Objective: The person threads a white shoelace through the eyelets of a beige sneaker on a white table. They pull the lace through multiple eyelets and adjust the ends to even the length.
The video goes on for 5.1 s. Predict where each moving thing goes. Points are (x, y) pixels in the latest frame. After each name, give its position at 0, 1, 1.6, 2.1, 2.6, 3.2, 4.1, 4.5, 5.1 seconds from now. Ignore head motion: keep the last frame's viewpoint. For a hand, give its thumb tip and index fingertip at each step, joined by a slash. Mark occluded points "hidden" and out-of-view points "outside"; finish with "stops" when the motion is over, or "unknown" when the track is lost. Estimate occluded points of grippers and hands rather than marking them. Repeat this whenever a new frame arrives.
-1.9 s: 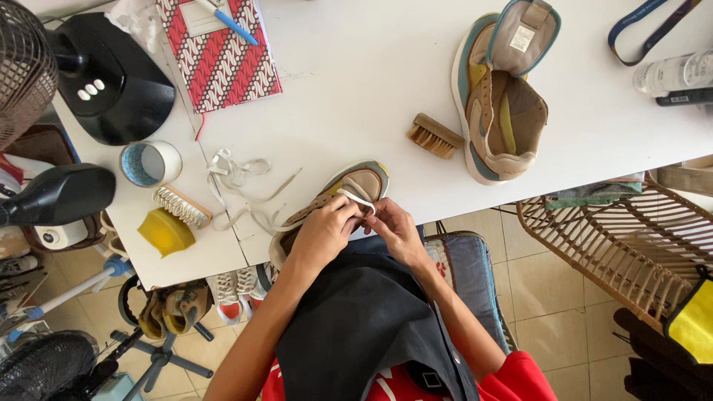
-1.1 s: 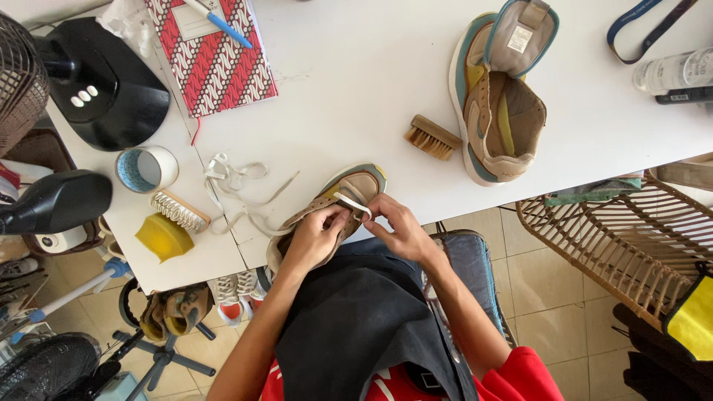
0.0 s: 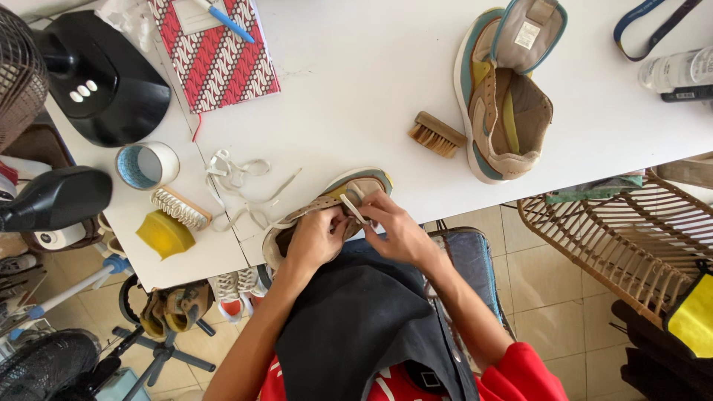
beige sneaker: (325, 216) (315, 222) (313, 225) (309, 229) (300, 225) (300, 227) (295, 228) (298, 222) (310, 197)
white shoelace: (353, 208) (344, 210) (328, 210) (334, 220) (325, 213) (331, 220) (329, 233) (336, 230) (317, 229)
left hand: (350, 223)/(347, 227) (335, 225)/(341, 216) (327, 229)/(331, 221) (308, 244)/(313, 240) (319, 228)/(311, 216) (325, 222)/(318, 229) (325, 229)/(316, 228) (324, 235)/(323, 230) (296, 215)/(285, 196)
right hand: (365, 223)/(352, 216) (347, 226)/(353, 221) (349, 240)/(328, 208) (350, 241)/(336, 220) (333, 211)/(322, 194) (333, 220)/(328, 195) (335, 240)/(329, 200) (333, 245)/(324, 204) (332, 234)/(354, 203)

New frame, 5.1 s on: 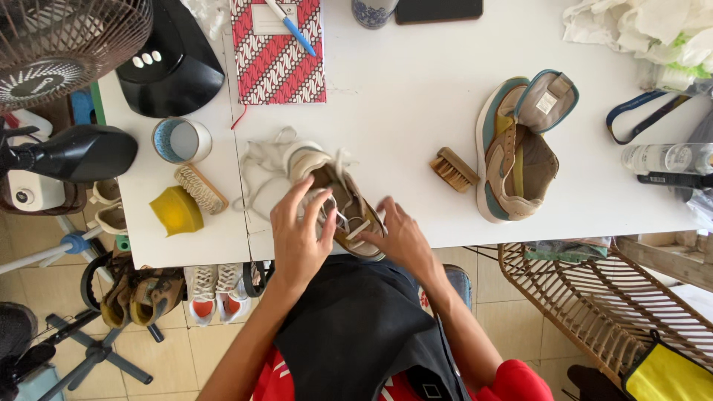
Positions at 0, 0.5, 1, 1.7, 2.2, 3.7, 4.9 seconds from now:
beige sneaker: (338, 200) (358, 194) (356, 190) (351, 183) (352, 183) (344, 179) (338, 176)
white shoelace: (351, 226) (350, 203) (352, 207) (352, 194) stops
left hand: (333, 210)/(329, 191) (339, 239)/(350, 194) (343, 230)/(342, 226) (354, 238)/(347, 202) (352, 239)/(348, 203) (352, 224)/(343, 221) (351, 231)/(343, 209)
right hand: (353, 238)/(376, 214) (363, 222)/(351, 211) (352, 224)/(361, 218) (355, 214)/(366, 223) (357, 204)/(374, 219) (355, 216)/(362, 212) (356, 199)/(376, 213)

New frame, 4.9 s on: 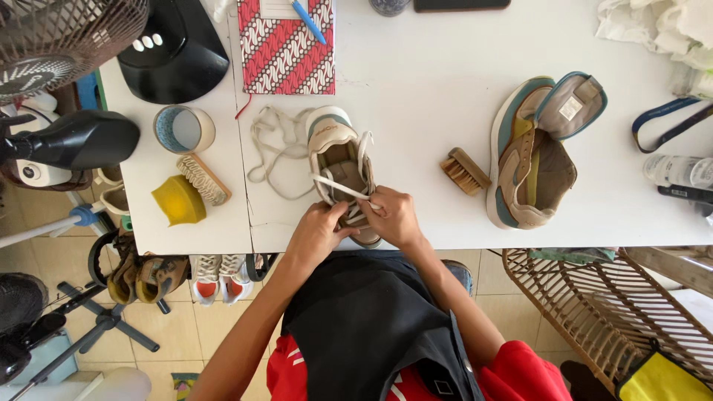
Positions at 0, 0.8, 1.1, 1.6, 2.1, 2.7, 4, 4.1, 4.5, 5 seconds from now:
beige sneaker: (343, 175) (360, 178) (358, 179) (356, 177) (357, 180) (374, 191) (422, 205) (422, 205) (424, 205) (418, 201)
white shoelace: (354, 194) (386, 211) (388, 206) (393, 203) (376, 200) (391, 213) (508, 270) (500, 268) (432, 227) (431, 250)
left hand: (354, 230)/(347, 207) (352, 236)/(351, 215) (351, 234)/(339, 224) (349, 234)/(333, 224) (354, 235)/(350, 215) (360, 238)/(357, 230) (414, 225)/(381, 186) (407, 226)/(395, 205) (417, 236)/(408, 229) (422, 235)/(415, 235)
right hand: (360, 200)/(381, 216) (391, 212)/(390, 204) (360, 217)/(361, 213) (357, 214)/(354, 214) (375, 217)/(370, 199) (358, 244)/(366, 245) (557, 282)/(545, 301) (550, 270)/(556, 299) (439, 229)/(450, 206) (439, 259)/(438, 254)

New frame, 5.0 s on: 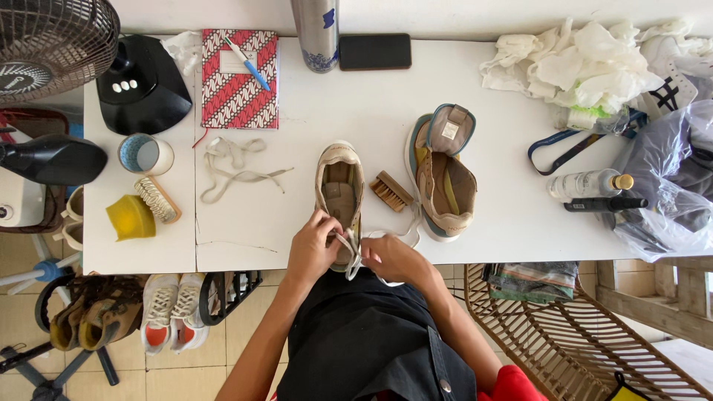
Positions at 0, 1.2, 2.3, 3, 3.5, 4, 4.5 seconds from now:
beige sneaker: (339, 203) (333, 261) (333, 261) (333, 261) (333, 261) (340, 207) (339, 206)
white shoelace: (355, 252) (373, 333) (313, 397) outside (326, 238) (353, 223) (355, 222)
left hand: (346, 237)/(339, 235) (393, 224)/(389, 195) (286, 299)/(278, 263) (408, 367)/(407, 287) (144, 188)/(140, 188) (345, 225)/(341, 207) (346, 221)/(347, 218)
right hand: (365, 261)/(365, 259) (411, 226)/(416, 234) (358, 276)/(390, 245) (413, 266)/(474, 253) (396, 193)/(391, 183) (349, 241)/(345, 234) (351, 239)/(352, 235)

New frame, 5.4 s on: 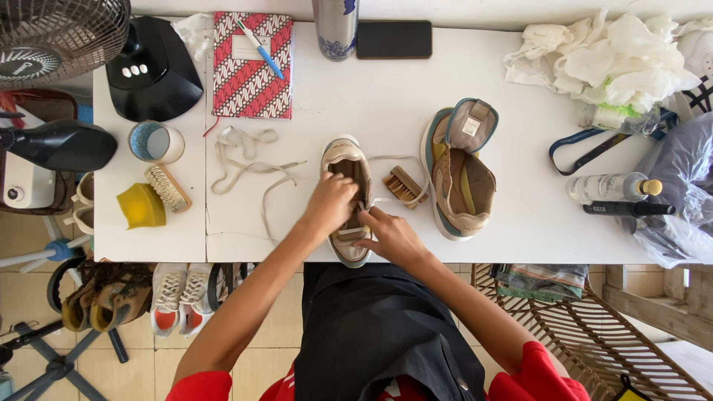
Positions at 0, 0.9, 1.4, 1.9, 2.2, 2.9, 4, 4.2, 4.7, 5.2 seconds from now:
white shoelace: (359, 223) (351, 229) (352, 226) (350, 296) (349, 364) (407, 342) outside outside outside (354, 252)
left hand: (351, 206)/(352, 200) (351, 244)/(334, 238) (308, 255)/(318, 260) (285, 299)/(259, 308) (284, 316)/(284, 330) (474, 275)/(469, 202) unknown
right hand: (355, 245)/(361, 222) (364, 240)/(369, 245) (395, 243)/(394, 249) (371, 357)/(367, 368) outside/(405, 397) (504, 204)/(532, 183) (613, 302)/(592, 291) (625, 306)/(607, 305) (616, 305)/(593, 302) (388, 206)/(390, 201)

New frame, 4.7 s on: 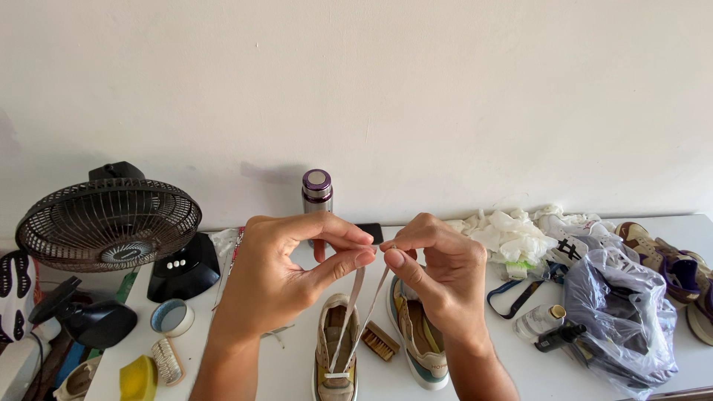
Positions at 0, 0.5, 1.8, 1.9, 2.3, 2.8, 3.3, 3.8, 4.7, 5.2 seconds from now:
beige sneaker: (336, 353) (336, 353) (336, 346) (337, 346) (337, 346) (337, 346) (338, 347) (336, 350) (346, 344) (349, 340)
white shoelace: (355, 315) (336, 375) (326, 387) (328, 386) (331, 391) (330, 385) (324, 381) (329, 382) (329, 390) (330, 365)
left hand: (373, 256)/(368, 245) (291, 395)/(290, 393) (326, 372)/(320, 365) (327, 372)/(322, 365) (330, 374)/(323, 367) (325, 369)/(324, 369) (316, 395)/(318, 396) (337, 376)/(318, 400) (338, 394)/(311, 389) (328, 369)/(326, 388)
right hand: (387, 251)/(388, 256) (360, 333)/(362, 330) (326, 369)/(330, 370) (327, 368)/(331, 370) (330, 372)/(337, 370) (328, 371)/(335, 369) (329, 397)/(348, 385) (333, 389)/(345, 386) (338, 381)/(355, 373) (335, 372)/(352, 370)

